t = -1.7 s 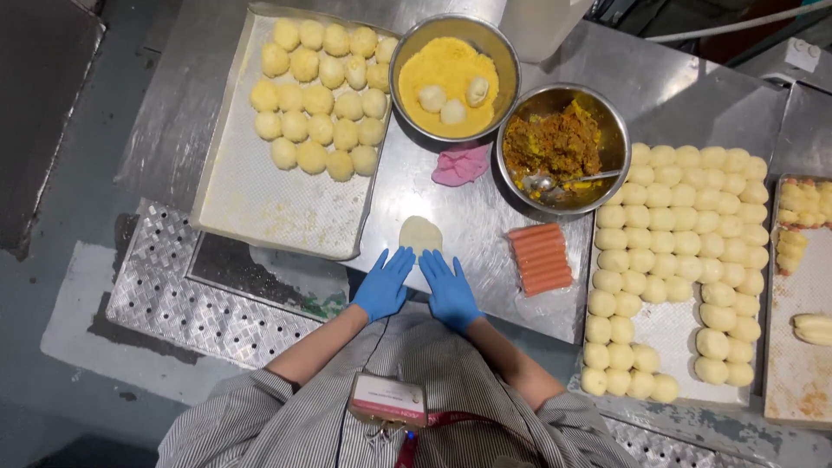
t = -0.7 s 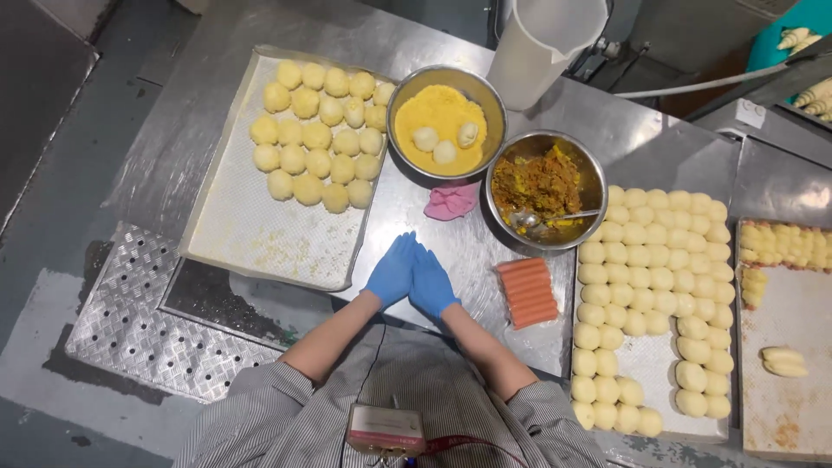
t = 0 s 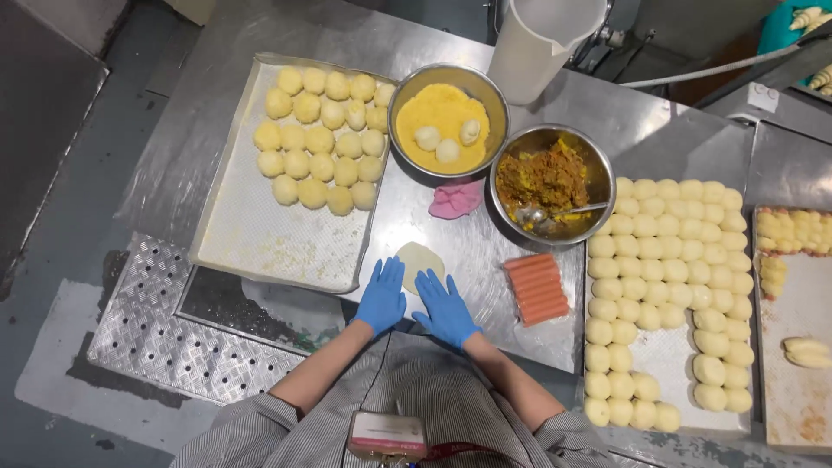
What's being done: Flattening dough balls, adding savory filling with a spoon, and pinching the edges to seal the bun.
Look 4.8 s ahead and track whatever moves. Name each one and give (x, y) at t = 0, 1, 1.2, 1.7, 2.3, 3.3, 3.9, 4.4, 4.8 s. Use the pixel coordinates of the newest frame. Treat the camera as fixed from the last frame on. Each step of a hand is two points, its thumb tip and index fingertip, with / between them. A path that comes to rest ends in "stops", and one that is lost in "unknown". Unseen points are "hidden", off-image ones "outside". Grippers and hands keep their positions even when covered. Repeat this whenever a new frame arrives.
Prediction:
dough piece (filled bun): (419, 265) (400, 272) (412, 275) (429, 275) (461, 236) (443, 221) (494, 213) stops
metal spoon: (556, 213) (556, 213) (556, 213) (556, 213) (556, 213) (558, 199) (564, 202) (566, 195) (556, 210)
left hand: (402, 297)/(402, 264) (396, 261)/(392, 251) (406, 258)/(397, 249) (408, 253)/(407, 242) (451, 246)/(466, 222) (420, 222)/(441, 213) (482, 206)/(503, 201) stops
right hand: (413, 316)/(417, 280) (391, 288)/(398, 244) (399, 277)/(415, 231) (432, 275)/(436, 267) (483, 218)/(474, 223) (590, 194)/(601, 175) (597, 200)/(599, 191) (570, 213)/(572, 204) (561, 227)/(562, 229)

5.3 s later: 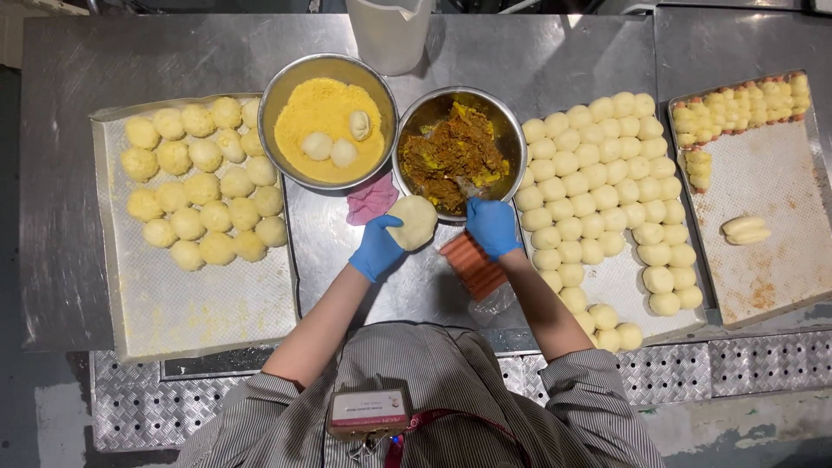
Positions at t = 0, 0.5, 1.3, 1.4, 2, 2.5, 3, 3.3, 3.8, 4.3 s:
dough piece (filled bun): (411, 222) (412, 222) (428, 180) (429, 177) (413, 223) (409, 240) (399, 249) (401, 263) (385, 298) (382, 293)
metal spoon: (467, 191) (447, 190) (447, 185) (444, 184) (484, 183) stops
left hand: (396, 222)/(416, 204) (394, 221)/(416, 205) (403, 168)/(427, 158) (403, 164)/(426, 152) (406, 226)/(414, 196) (412, 245)/(403, 206) (396, 260)/(392, 215) (397, 277)/(396, 218) (401, 246)/(406, 270) (390, 251)/(392, 272)
right hand: (468, 200)/(473, 208) (446, 205)/(445, 199) (469, 214)/(465, 197) (465, 219)/(461, 201) (460, 220)/(461, 207) (425, 249)/(423, 235) (412, 257)/(410, 237) (411, 270)/(407, 253) (398, 291)/(394, 281) (394, 285)/(387, 272)

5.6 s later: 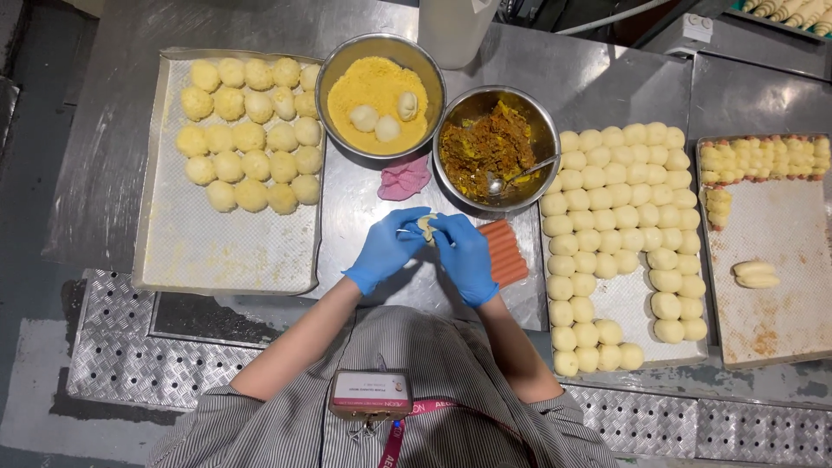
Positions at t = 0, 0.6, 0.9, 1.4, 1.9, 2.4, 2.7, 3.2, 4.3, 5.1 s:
dough piece (filled bun): (426, 229) (428, 227) (418, 230) (417, 233) (409, 239) (413, 214) (415, 213) (413, 196) (413, 206) (386, 143)
left hand: (418, 234)/(422, 212) (424, 233)/(427, 190) (424, 221)/(419, 190) (417, 201)/(434, 218) (410, 198)/(432, 222) (395, 194)/(419, 193) (400, 192)/(420, 186) (382, 183)/(408, 173) (383, 185)/(404, 172) (387, 93)/(374, 73)
right hand: (431, 234)/(431, 218) (430, 232)/(435, 223) (428, 234)/(428, 213) (429, 240)/(423, 219) (415, 254)/(405, 227) (414, 243)/(406, 215) (423, 231)/(411, 202) (422, 248)/(439, 199) (409, 246)/(404, 224) (479, 231)/(499, 202)

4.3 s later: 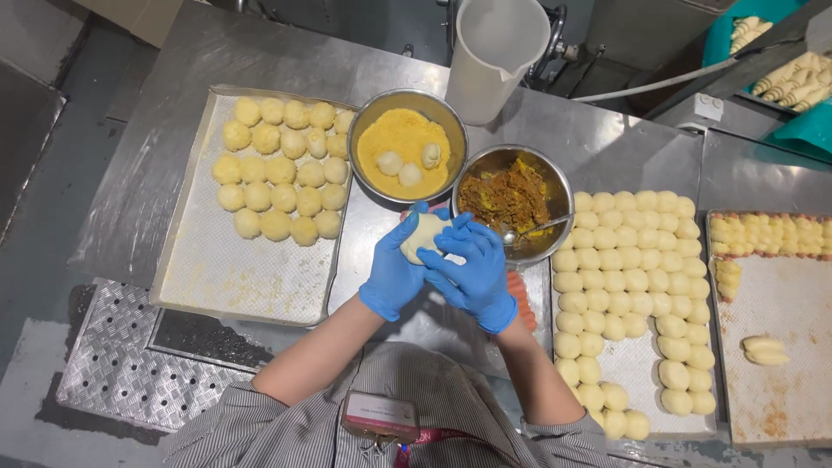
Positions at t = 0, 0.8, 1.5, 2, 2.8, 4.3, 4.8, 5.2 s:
dough piece (filled bun): (425, 238) (405, 173) (391, 128) stops
dough piece (filled bun): (641, 303) (641, 303) (641, 303) (723, 327) (755, 333) (756, 339) (428, 282) (433, 277)
left hand: (406, 214)/(427, 204) (412, 131)/(403, 112) (450, 206)/(449, 196) (421, 228)/(422, 216) (453, 250)/(455, 234) (397, 261)/(400, 247) (409, 285)/(405, 271) (421, 306)/(422, 273)
right hand: (425, 274)/(424, 252) (490, 267)/(511, 242) (679, 337)/(677, 338) (660, 300)/(661, 317) (657, 301)/(669, 308) (712, 315)/(706, 314) (431, 282)/(437, 263) (432, 300)/(430, 283)

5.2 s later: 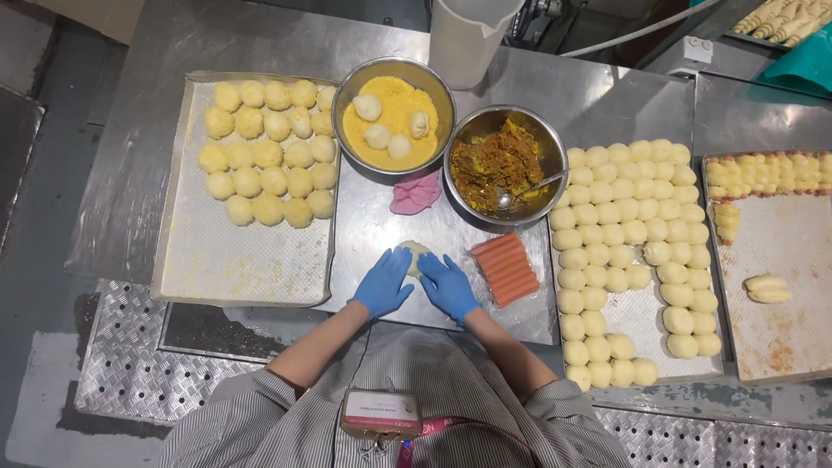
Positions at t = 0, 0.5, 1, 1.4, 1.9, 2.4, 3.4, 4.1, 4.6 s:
dough piece (filled bun): (412, 256) (409, 257) (408, 249) (411, 255) (411, 261) (408, 258) (414, 249) (413, 268) (423, 215)
left hand: (411, 287)/(408, 254) (406, 268)/(411, 238) (403, 270)/(403, 234) (400, 298)/(405, 261) (397, 304)/(402, 274) (399, 273)/(394, 245) (405, 292)/(406, 267) (412, 255)/(405, 255) (391, 204)/(424, 195)
right hand: (421, 280)/(418, 263) (419, 273)/(409, 243) (421, 272)/(408, 239) (419, 304)/(410, 260) (414, 313)/(417, 277) (406, 282)/(414, 247) (412, 293)/(411, 264) (410, 260)/(412, 244) (452, 226)/(447, 197)

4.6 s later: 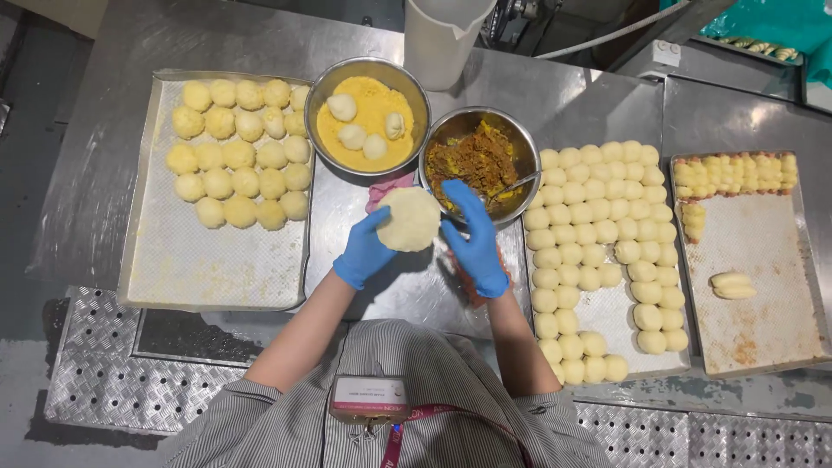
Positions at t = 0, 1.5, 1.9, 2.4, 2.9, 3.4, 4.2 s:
dough piece (filled bun): (408, 218) (398, 221) (425, 216) (422, 210) (457, 180) (420, 177) (419, 199)
metal spoon: (510, 187) (495, 197) (489, 199) (486, 208) (472, 184) (485, 198) (483, 195)
left hand: (376, 207)/(409, 198) (380, 222)/(396, 210) (409, 213)/(428, 202) (408, 204)/(426, 194) (436, 160)/(460, 156) (397, 162)/(426, 155) (402, 182)/(428, 177)
right hand: (437, 231)/(432, 202) (507, 201)/(506, 196) (503, 212)/(499, 205) (506, 218)/(501, 214) (490, 215)/(487, 191) (499, 206)/(498, 197) (496, 209)/(493, 202)

